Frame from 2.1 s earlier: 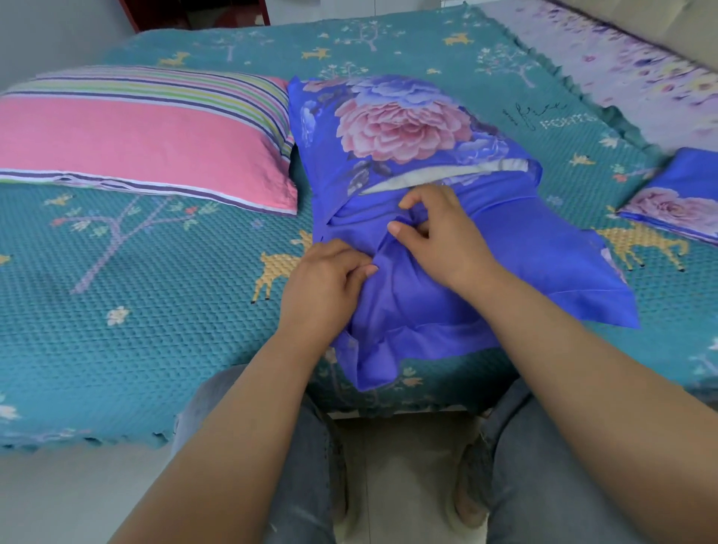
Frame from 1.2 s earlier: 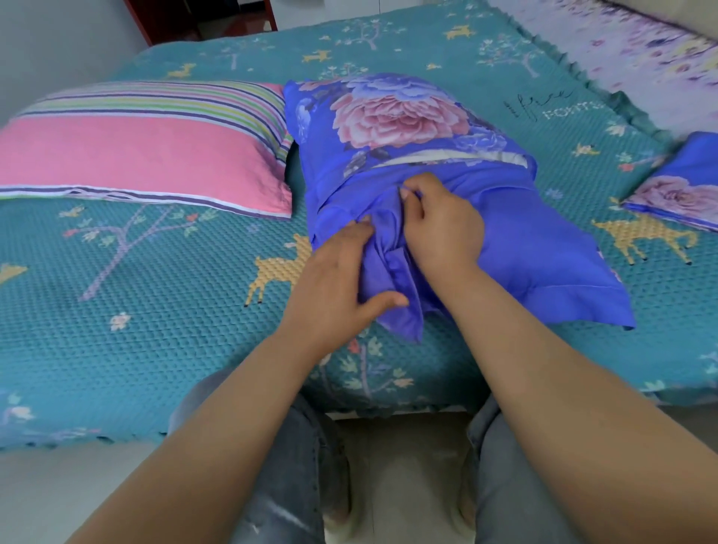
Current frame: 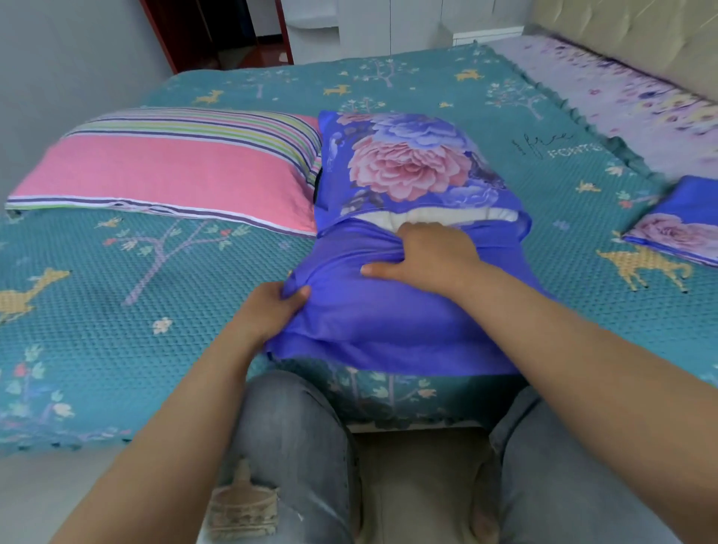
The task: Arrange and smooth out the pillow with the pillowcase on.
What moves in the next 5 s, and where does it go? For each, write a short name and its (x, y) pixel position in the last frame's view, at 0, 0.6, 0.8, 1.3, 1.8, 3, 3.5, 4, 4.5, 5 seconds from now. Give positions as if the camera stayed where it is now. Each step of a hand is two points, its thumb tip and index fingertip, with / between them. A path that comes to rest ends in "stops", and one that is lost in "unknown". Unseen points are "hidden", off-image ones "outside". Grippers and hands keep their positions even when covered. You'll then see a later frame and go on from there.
pillow in blue floral pillowcase: (421, 230) (407, 230) (413, 231) (413, 226) (416, 217) (416, 232) (417, 228) (415, 223) (409, 222) (411, 216)
left hand: (310, 291)/(304, 301) (339, 261)/(333, 267) (372, 271)/(365, 279) (388, 242)/(387, 210) (356, 204)/(351, 199) (296, 256)/(278, 253) (364, 217)/(357, 207) (389, 226)/(380, 224) (341, 211)/(326, 212) (348, 200)/(342, 196)
right hand: (366, 272)/(404, 241) (334, 301)/(362, 289) (364, 286)/(369, 279) (430, 243)/(445, 223) (461, 215)/(481, 208) (538, 261)/(565, 251) (489, 222)/(493, 222) (441, 233)/(444, 219) (479, 231)/(496, 227) (473, 217)/(480, 212)

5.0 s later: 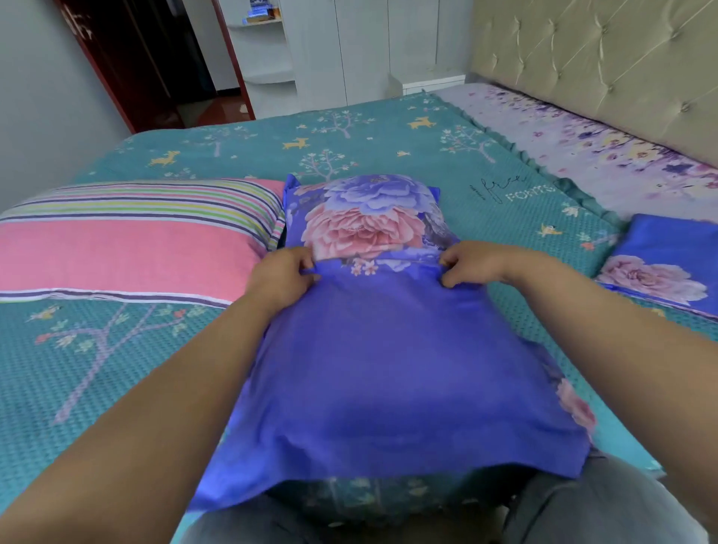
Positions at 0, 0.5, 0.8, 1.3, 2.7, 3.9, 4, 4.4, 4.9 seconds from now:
left hand: (310, 275)/(303, 274) (311, 252)/(310, 251) (322, 275)/(309, 270) (314, 270)/(310, 266) (406, 334)/(387, 292) (348, 305)/(331, 279) (347, 306)/(330, 280) (339, 317)/(308, 302) (350, 295)/(339, 281)
right hand: (443, 285)/(451, 282) (399, 263)/(393, 257) (412, 266)/(409, 258) (428, 268)/(433, 264) (402, 284)/(404, 265) (426, 272)/(421, 265) (421, 267)/(421, 256) (380, 310)/(389, 275) (411, 293)/(418, 267)

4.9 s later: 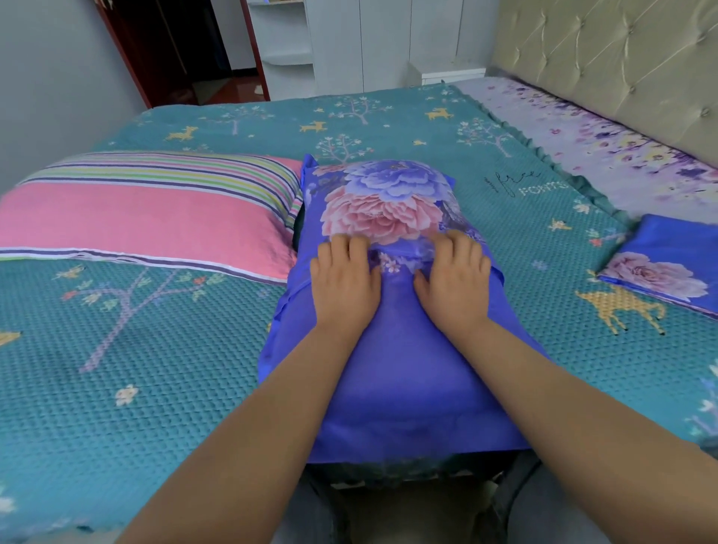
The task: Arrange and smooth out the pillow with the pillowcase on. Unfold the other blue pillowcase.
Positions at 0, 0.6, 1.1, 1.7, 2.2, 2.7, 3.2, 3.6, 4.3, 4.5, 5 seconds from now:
pillow in blue floral pillowcase: (395, 276) (393, 282) (391, 281) (393, 283) (390, 277) (456, 136) (400, 265) (399, 264) (425, 119) (419, 68) (422, 138)
left hand: (368, 269)/(359, 255) (284, 286)/(288, 282) (267, 296)/(266, 301) (388, 280)/(378, 255) (318, 282)/(298, 268) (400, 212)/(381, 133) (346, 283)/(327, 256) (288, 252)/(289, 284) (344, 139)/(344, 131) (355, 100)/(337, 112) (435, 233)/(409, 212)
right hand: (425, 272)/(433, 248) (504, 272)/(503, 262) (519, 281)/(511, 274) (413, 279)/(411, 258) (455, 236)/(450, 254) (454, 124)/(447, 86) (432, 318)/(464, 328) (449, 276)/(423, 313) (474, 123)/(484, 117) (449, 96)/(456, 82) (469, 243)/(474, 231)

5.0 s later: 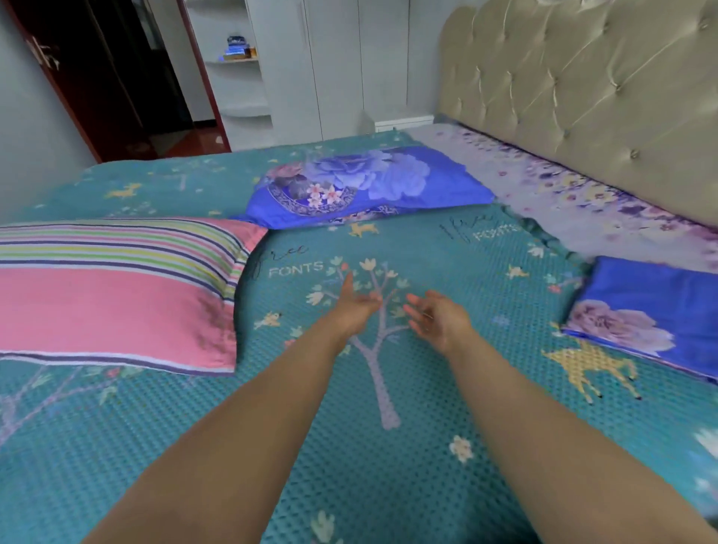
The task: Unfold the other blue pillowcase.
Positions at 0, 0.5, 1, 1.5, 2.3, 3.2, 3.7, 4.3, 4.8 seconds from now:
blue floral pillowcase: (651, 314) (673, 317) (644, 312) (420, 392) (409, 418) (376, 410) (343, 408) (284, 511) (290, 411)
left hand: (384, 299)/(356, 275) (474, 323)/(466, 310) (470, 313)/(460, 307) (374, 394)/(378, 398) (394, 429)/(383, 465) (314, 382)/(324, 384) (247, 345)/(272, 344) (242, 417)/(272, 382) (219, 393)/(227, 393)
right hand: (424, 306)/(428, 291) (598, 318)/(595, 317) (563, 299)/(567, 305) (358, 436)/(356, 448) (415, 374)/(415, 380) (372, 442)/(396, 371) (376, 363)/(428, 326) (326, 450)/(339, 448) (315, 279)/(332, 221)

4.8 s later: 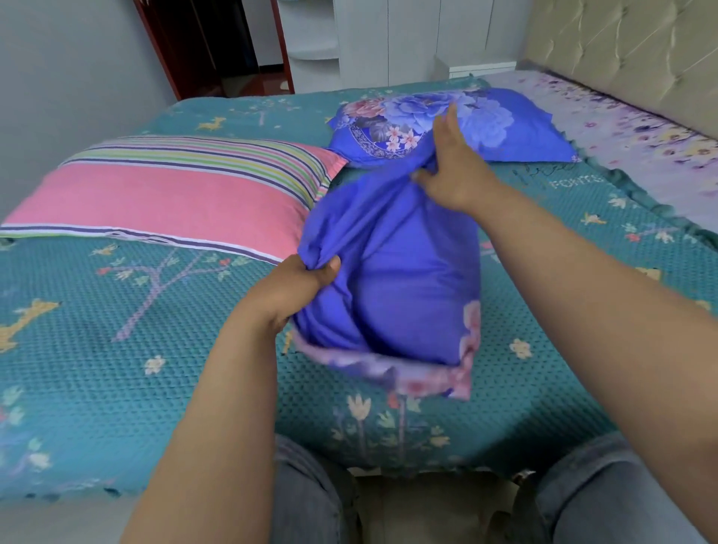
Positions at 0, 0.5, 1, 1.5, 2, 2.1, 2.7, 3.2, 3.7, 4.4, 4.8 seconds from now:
blue floral pillowcase: (393, 275) (338, 300) (367, 254) (386, 348) (396, 345) (398, 346) (397, 353) (386, 355) (417, 333) (376, 274) (375, 286)
left hand: (337, 257)/(339, 262) (260, 274)/(257, 275) (232, 284)/(229, 268) (240, 272)/(184, 264) (312, 304)/(277, 275) (322, 307)/(301, 284) (231, 267)/(231, 269) (338, 325)/(324, 267) (307, 217)/(306, 213) (262, 323)/(260, 309) (383, 307)/(357, 269)
right hand: (415, 182)/(434, 132) (413, 304)/(426, 295) (514, 187)/(518, 193) (433, 336)/(448, 343) (573, 241)/(553, 247) (600, 255)/(579, 256) (489, 311)/(508, 313) (445, 315)/(447, 313) (486, 271)/(479, 255) (440, 354)/(439, 347) (414, 346)/(401, 319)

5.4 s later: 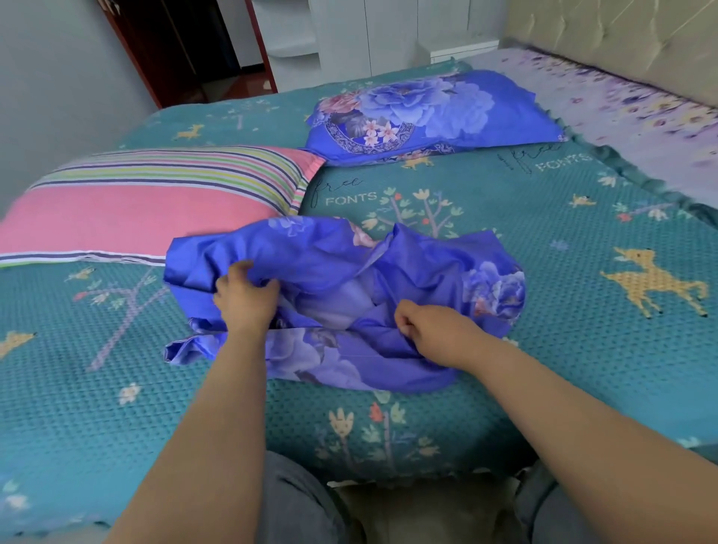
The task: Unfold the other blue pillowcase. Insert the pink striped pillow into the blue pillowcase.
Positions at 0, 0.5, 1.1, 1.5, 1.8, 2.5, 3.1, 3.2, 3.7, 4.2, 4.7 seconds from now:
blue floral pillowcase: (348, 297) (347, 299) (355, 306) (340, 287) (356, 299) (325, 367) stops
pink striped pillow: (157, 204) (157, 204) (150, 199) (131, 172) (139, 145) (349, 232) (348, 240) (351, 240) (363, 212) (591, 320) (571, 321)
left hand: (276, 282)/(258, 266) (221, 243)/(194, 255) (209, 229)/(213, 238) (146, 165)/(155, 164) (84, 103)/(99, 105) (386, 291)/(360, 316) (254, 306)/(248, 222) (249, 293)/(243, 216) (257, 282)/(263, 255) (474, 355)/(490, 333) (366, 417)/(419, 342)
right hand: (409, 327)/(406, 327) (370, 302)/(365, 294) (260, 278)/(269, 239) (266, 314)/(273, 277) (276, 278)/(285, 270) (503, 210)/(498, 210) (319, 274)/(334, 184) (325, 267)/(345, 183) (385, 187)/(351, 166) (622, 266)/(552, 235) (398, 291)/(409, 224)

